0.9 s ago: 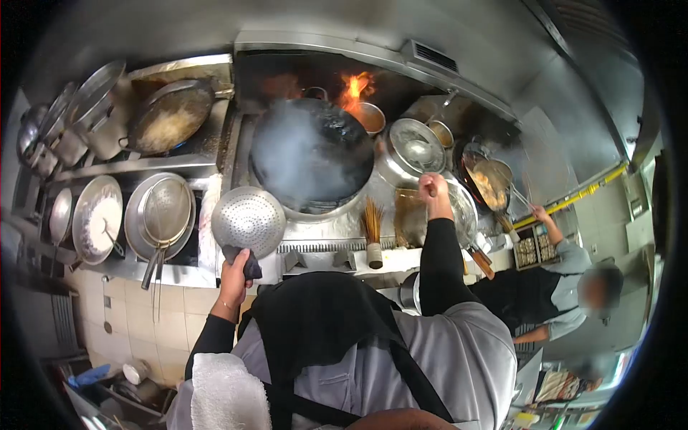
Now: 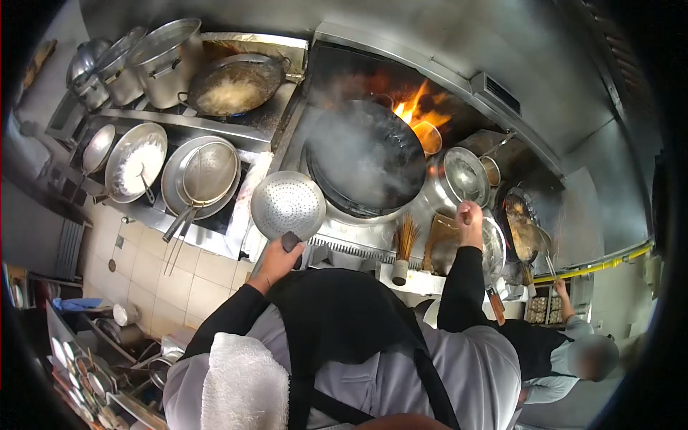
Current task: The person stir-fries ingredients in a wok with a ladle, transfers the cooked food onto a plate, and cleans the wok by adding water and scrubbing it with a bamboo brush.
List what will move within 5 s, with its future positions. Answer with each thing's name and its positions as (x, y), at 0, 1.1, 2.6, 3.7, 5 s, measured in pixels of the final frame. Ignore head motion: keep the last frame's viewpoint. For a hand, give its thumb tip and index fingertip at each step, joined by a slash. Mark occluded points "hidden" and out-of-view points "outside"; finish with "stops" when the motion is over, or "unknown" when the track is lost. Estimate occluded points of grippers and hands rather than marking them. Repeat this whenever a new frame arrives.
large black wok: (365, 158) (365, 158) (367, 153) (379, 158) (369, 166)
long steel ladle with wooden grip: (467, 196) (429, 245) (418, 264) (418, 264) (424, 301)
bamboo wok brush: (403, 250) (403, 250) (375, 144) (452, 221) (399, 255)
small dark cloth: (291, 245) (305, 245) (347, 201) (354, 193) hidden
left hand: (302, 247)/(297, 245) (318, 248)/(311, 248) (350, 184)/(349, 205) (362, 201)/(360, 208) (339, 202)/(339, 204)
right hand: (467, 201)/(468, 204) (413, 279)/(429, 263) (386, 160)/(389, 160) (449, 250)/(461, 237) (375, 342)/(384, 340)

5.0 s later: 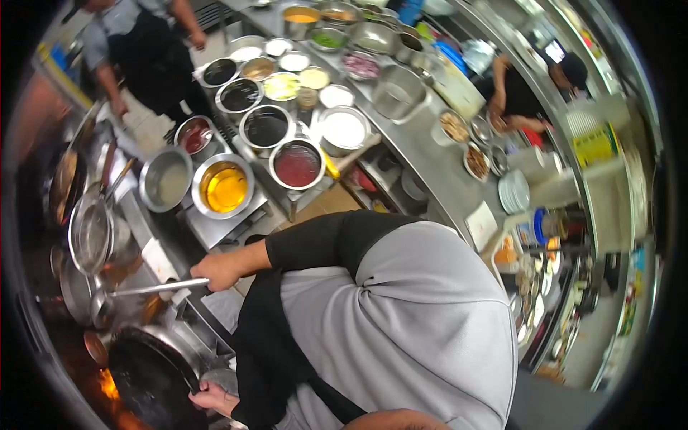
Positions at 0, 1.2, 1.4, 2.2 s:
long steel ladle with wooden grip: (147, 289) (250, 192) (227, 197) (124, 295)
small dark cloth: hidden (208, 368) (222, 370) (279, 403)
left hand: (189, 390)/(189, 388) (191, 372)/(204, 364) (204, 372)/(216, 366) (266, 402)/(271, 397)
right hand: (210, 288)/(203, 279) (271, 208)/(265, 191) (259, 212)/(248, 197) (152, 281)/(134, 282)

